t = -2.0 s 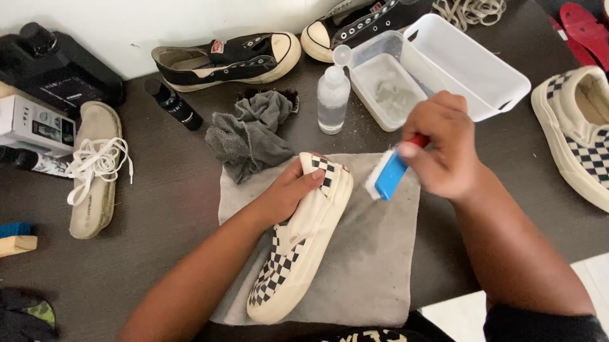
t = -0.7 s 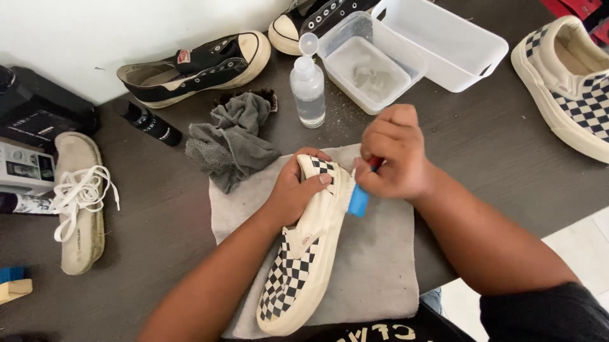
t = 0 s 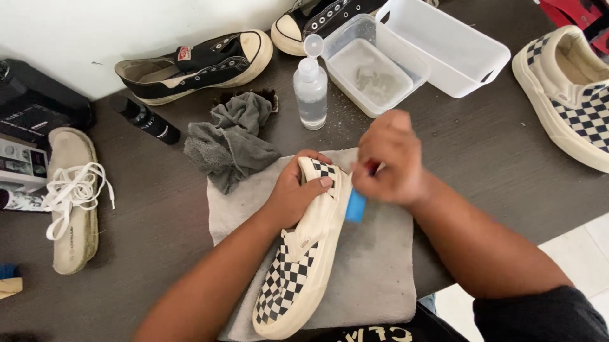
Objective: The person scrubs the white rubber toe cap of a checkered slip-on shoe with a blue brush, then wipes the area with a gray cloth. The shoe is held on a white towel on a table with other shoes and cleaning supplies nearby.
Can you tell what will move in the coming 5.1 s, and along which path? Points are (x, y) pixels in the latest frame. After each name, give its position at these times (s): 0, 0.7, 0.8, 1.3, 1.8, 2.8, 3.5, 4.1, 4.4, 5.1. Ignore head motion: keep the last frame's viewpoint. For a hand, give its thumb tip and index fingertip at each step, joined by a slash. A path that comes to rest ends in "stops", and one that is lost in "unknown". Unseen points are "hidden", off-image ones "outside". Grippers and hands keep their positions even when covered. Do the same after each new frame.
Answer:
blue scrub brush with red grip: (360, 191) (348, 224) (358, 189) (345, 231) (345, 236) (339, 240) (352, 212) (353, 209) (338, 251) (331, 255)
right hand: (351, 170)/(363, 179) (341, 196)/(353, 201) (350, 162)/(364, 168) (340, 199)/(350, 205) (339, 211)/(351, 215) (338, 204)/(346, 212) (353, 179)/(361, 186) (357, 172)/(360, 186) (327, 227)/(339, 228) (316, 231)/(330, 234)

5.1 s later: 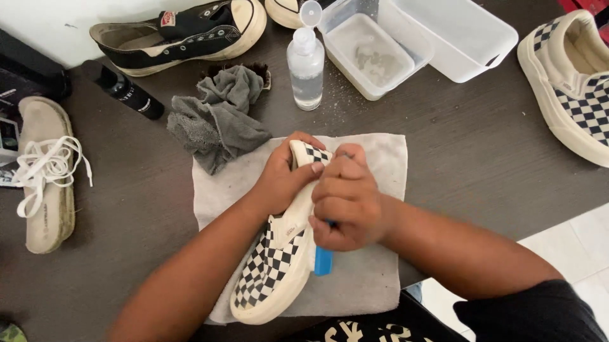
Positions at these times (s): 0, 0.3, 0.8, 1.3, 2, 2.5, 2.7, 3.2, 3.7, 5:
blue scrub brush with red grip: (324, 242) (336, 211) (332, 225) (353, 165) (356, 168) (334, 217) (348, 189) (345, 195) (328, 243) (343, 184)
right hand: (310, 217)/(324, 220) (333, 172)/(346, 180) (324, 192)/(336, 197) (353, 129)/(365, 142) (355, 137)/(359, 145) (328, 201)/(339, 202) (357, 160)/(364, 163) (349, 160)/(356, 167) (311, 218)/(327, 217) (337, 154)/(350, 164)

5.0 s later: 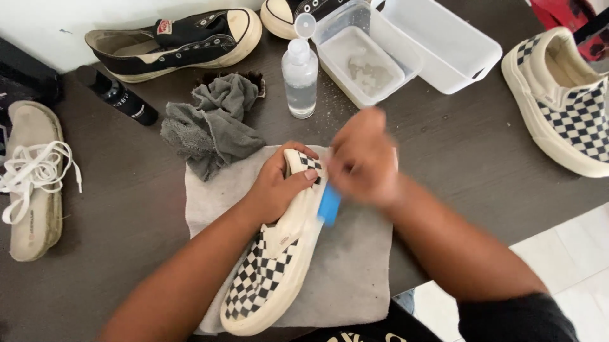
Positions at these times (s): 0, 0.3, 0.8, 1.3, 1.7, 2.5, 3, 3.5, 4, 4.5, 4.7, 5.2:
blue scrub brush with red grip: (334, 192) (344, 173) (311, 255) (321, 233) (328, 222) (342, 176) (318, 239) (331, 211) (338, 194) (322, 248) (347, 179) (319, 251)
right hand: (329, 162)/(341, 172) (337, 143)/(352, 155) (344, 144)/(349, 158) (304, 226)/(316, 225) (313, 192)/(327, 199) (337, 143)/(354, 159) (318, 207)/(331, 216) (336, 178)/(338, 187) (347, 156)/(349, 167) (306, 230)/(319, 228) (343, 147)/(353, 159) (306, 237)/(321, 234)

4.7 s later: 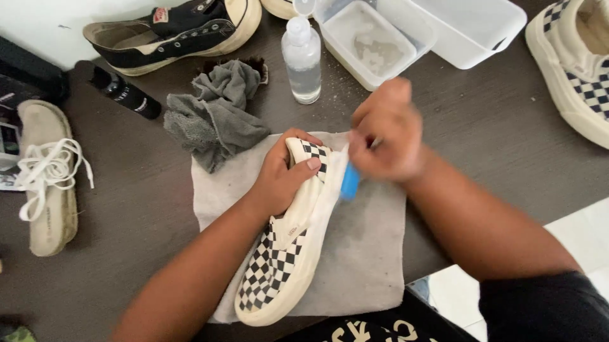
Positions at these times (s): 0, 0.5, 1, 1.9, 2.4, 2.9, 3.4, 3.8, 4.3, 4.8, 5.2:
blue scrub brush with red grip: (355, 169) (328, 244) (341, 205) (335, 211) (331, 238) (355, 168) (331, 232) (324, 249) (342, 189) (337, 193) (326, 226)
right hand: (350, 135)/(361, 147) (314, 229)/(330, 226) (342, 162)/(353, 165) (340, 171)/(343, 173) (322, 215)/(332, 217) (349, 135)/(364, 147) (335, 179)/(348, 184) (305, 232)/(323, 231) (340, 154)/(349, 167) (335, 151)/(349, 164) (334, 163)/(345, 176)

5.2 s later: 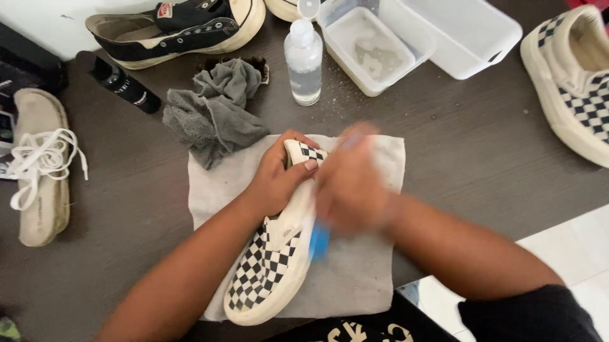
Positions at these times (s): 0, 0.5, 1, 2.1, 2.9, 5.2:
blue scrub brush with red grip: (324, 225) (332, 213) (349, 168) (342, 181) (330, 204) (321, 245)
right hand: (333, 163)/(343, 176) (333, 174)/(348, 185) (343, 137)/(357, 147) (347, 149)/(350, 159) (330, 166)/(339, 180) (313, 211)/(329, 216)

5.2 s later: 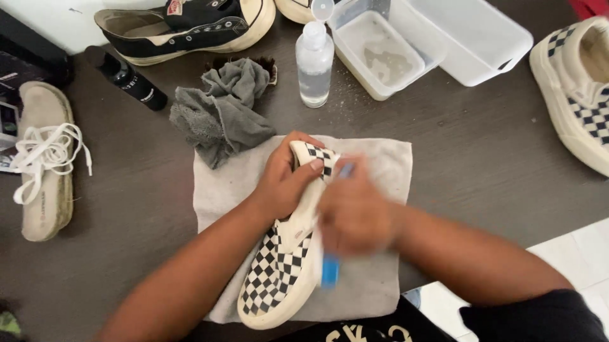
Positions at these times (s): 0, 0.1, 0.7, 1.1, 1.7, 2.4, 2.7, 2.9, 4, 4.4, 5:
blue scrub brush with red grip: (330, 252) (350, 187) (330, 259) (330, 253) (342, 210) (354, 184) (353, 182) (328, 253) (324, 255) (314, 263) (345, 185)
right hand: (324, 217)/(339, 222) (349, 157)/(361, 174) (315, 240)/(333, 241) (325, 222)/(337, 227) (343, 178)/(354, 188) (352, 155)/(364, 167) (346, 162)/(357, 171) (326, 207)/(336, 217) (326, 201)/(342, 207) (311, 221)/(324, 229) (341, 159)/(356, 175)

